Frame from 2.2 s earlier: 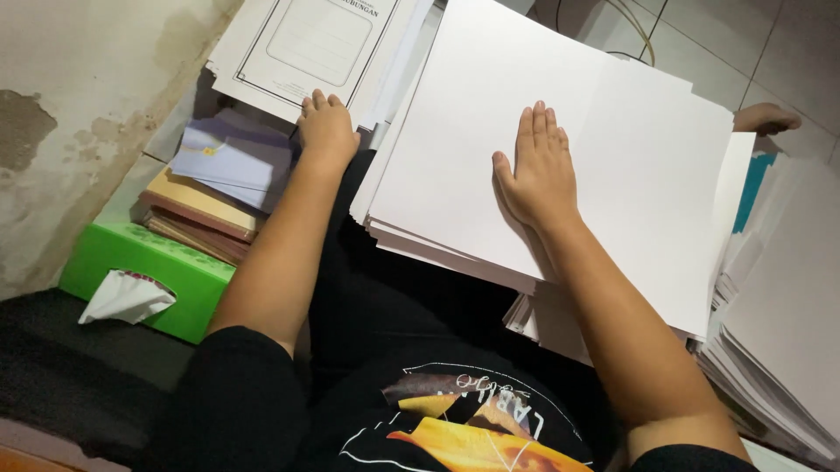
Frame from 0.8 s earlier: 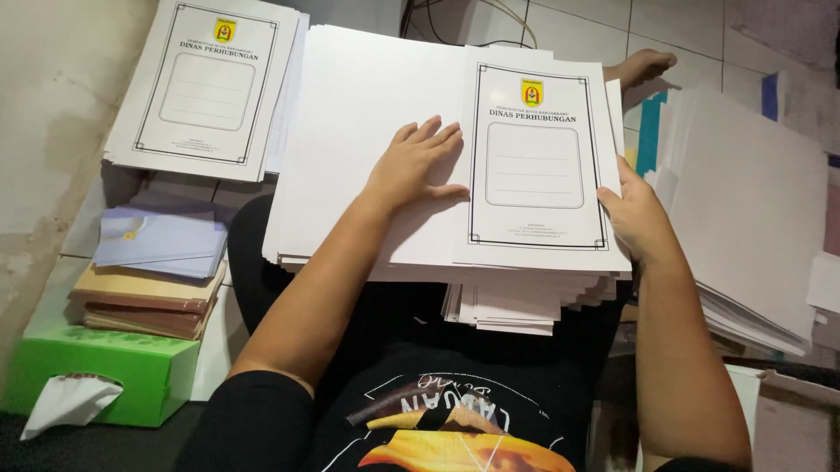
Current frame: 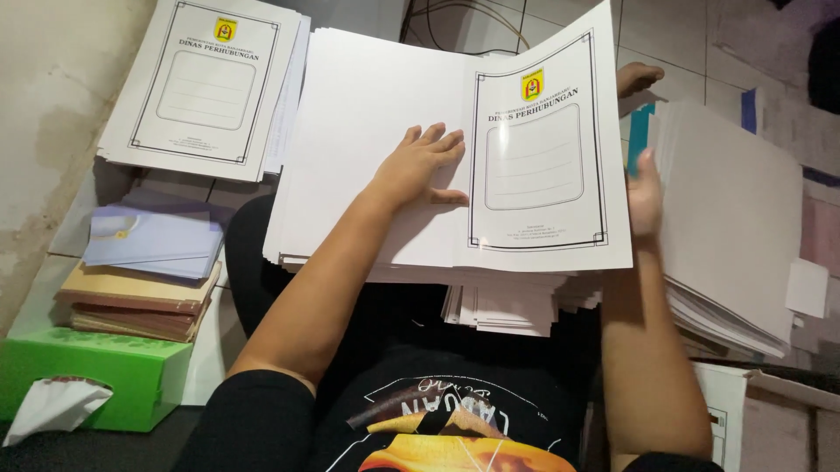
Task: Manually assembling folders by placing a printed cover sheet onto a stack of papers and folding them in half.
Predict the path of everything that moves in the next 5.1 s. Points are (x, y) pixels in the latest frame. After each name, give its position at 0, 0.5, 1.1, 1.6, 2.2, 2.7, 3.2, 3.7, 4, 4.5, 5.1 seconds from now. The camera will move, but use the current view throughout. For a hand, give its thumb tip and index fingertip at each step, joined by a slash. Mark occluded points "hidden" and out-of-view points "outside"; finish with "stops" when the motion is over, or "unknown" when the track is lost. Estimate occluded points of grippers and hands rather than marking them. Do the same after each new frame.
white printed folder: (542, 155) (456, 148) (455, 154) (446, 156) (454, 161) stops
left hand: (472, 203)/(467, 147) (423, 153)/(431, 126) (383, 174)/(371, 140) (412, 179)/(401, 144) (409, 178)/(399, 143) (460, 177)/(454, 142) (466, 113)/(458, 77) (449, 228)/(449, 183) (450, 226)/(442, 179) (453, 226)/(439, 179) (478, 94)/(469, 63)
right hand: (657, 155)/(591, 134) (453, 188)/(451, 165) (420, 213)/(438, 173) (432, 104)/(444, 74) (422, 205)/(433, 165) (471, 225)/(489, 189) (476, 227)/(492, 186) (523, 216)/(566, 193) (446, 143)/(460, 109) (489, 107)/(506, 79) (541, 140)/(566, 114)

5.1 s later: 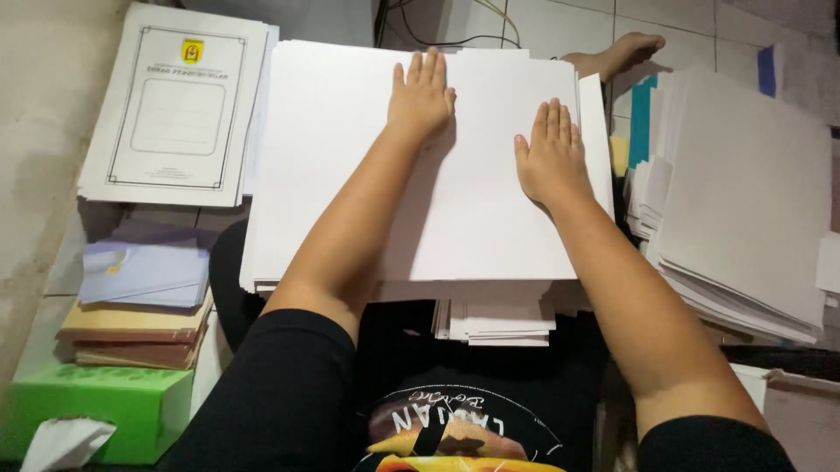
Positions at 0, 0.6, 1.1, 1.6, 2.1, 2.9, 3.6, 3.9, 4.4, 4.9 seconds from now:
white printed folder: (177, 110) (177, 110) (177, 110) (184, 124) (296, 113) (518, 166) (513, 170) (520, 151) (451, 167) (435, 166)
left hand: (452, 90)/(440, 57) (448, 227)/(449, 187) (259, 174)/(269, 153) (255, 173)/(209, 169) (349, 202)/(333, 169) (438, 191)/(436, 152) (443, 217)/(437, 159) (440, 211)/(436, 158) (385, 152)/(408, 137) (289, 194)/(280, 209)
right hand: (521, 135)/(547, 103) (515, 137)/(543, 107) (355, 175)/(368, 128) (346, 176)/(359, 130) (400, 143)/(381, 117) (573, 197)/(591, 152) (572, 198)/(590, 149) (636, 155)/(585, 154) (452, 216)/(453, 185) (412, 256)/(425, 204)

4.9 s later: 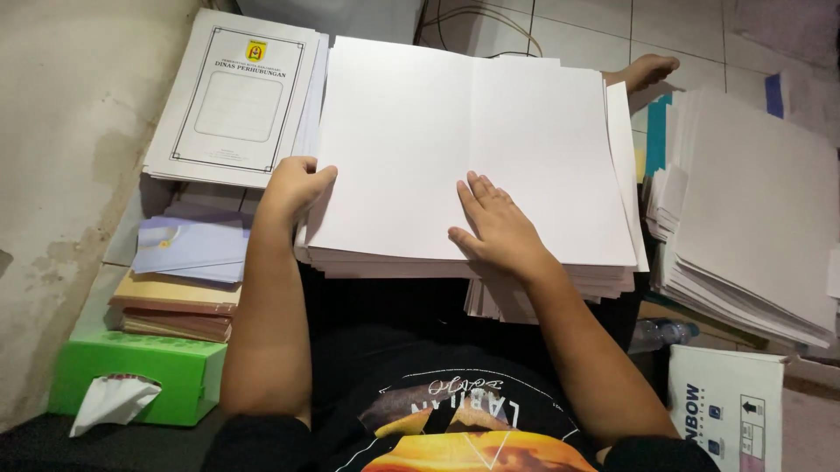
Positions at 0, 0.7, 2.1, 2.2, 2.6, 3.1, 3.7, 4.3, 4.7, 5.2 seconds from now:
left hand: (335, 174)/(325, 189) (392, 165)/(364, 129) (484, 209)/(477, 176) (483, 185)/(478, 155) (484, 79)/(470, 51) (452, 139)/(454, 109) (431, 142)/(435, 116) (469, 223)/(467, 186) (488, 101)/(481, 70) (486, 194)/(479, 158)
right hand: (448, 232)/(460, 188) (448, 229)/(463, 186) (509, 196)/(529, 167) (508, 197)/(528, 168) (510, 198)/(529, 162) (462, 242)/(468, 196) (477, 78)/(494, 50) (553, 122)/(590, 100) stops

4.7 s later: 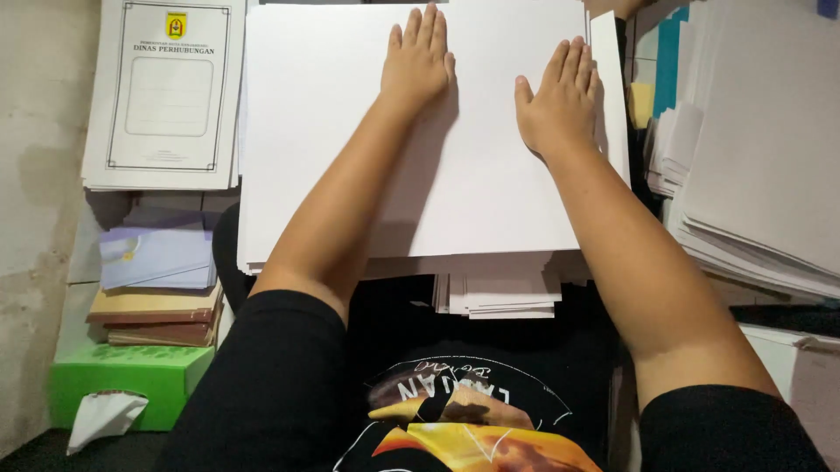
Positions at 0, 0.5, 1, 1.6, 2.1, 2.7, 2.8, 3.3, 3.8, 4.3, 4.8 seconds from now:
white printed folder: (168, 92) (168, 92) (168, 92) (168, 92) (168, 92) (168, 92) (168, 92) (172, 92) (138, 99) (494, 85) (499, 129)
left hand: (449, 57)/(438, 17) (448, 178)/(438, 135) (427, 191)/(404, 148) (432, 195)/(412, 145) (444, 27)/outside (419, 189)/(418, 153) (392, 179)/(400, 157) (248, 151)/(191, 131) (142, 140)/(146, 119) (437, 157)/(440, 130) (418, 142)/(426, 111)
right hand: (523, 79)/(569, 44) (521, 84)/(569, 49) (405, 113)/(414, 65) (527, 54)/(573, 27) (534, 71)/(579, 41) (490, 93)/(529, 59) (440, 114)/(470, 71) (284, 152)/(292, 95) (285, 143)/(295, 93) (526, 140)/(540, 92) (581, 155)/(611, 109)

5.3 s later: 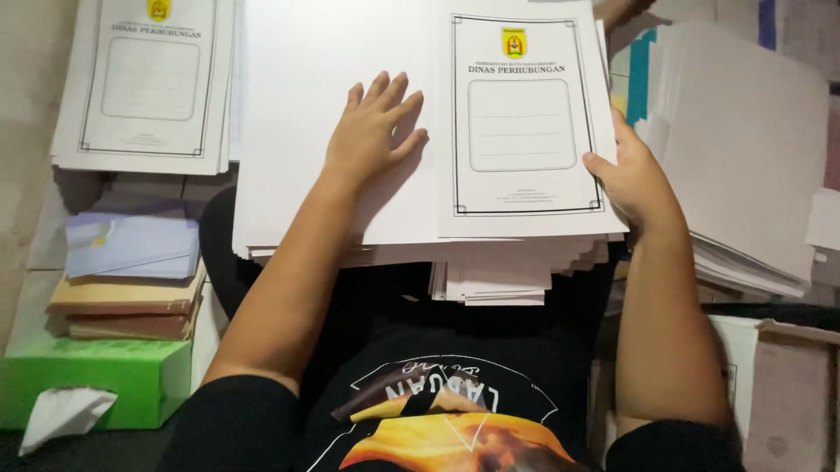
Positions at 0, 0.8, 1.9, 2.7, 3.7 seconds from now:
white printed folder: (522, 121) (516, 122) (502, 96) (431, 129) (437, 130)
left hand: (424, 135)/(421, 98) (443, 153)/(439, 101) (427, 140)/(437, 103) (411, 103)/(412, 72) (402, 105)/(399, 65)
right hand: (587, 155)/(589, 104) (578, 166)/(610, 110) (486, 136)/(471, 117) (411, 192)/(421, 142) (418, 181)/(425, 133)

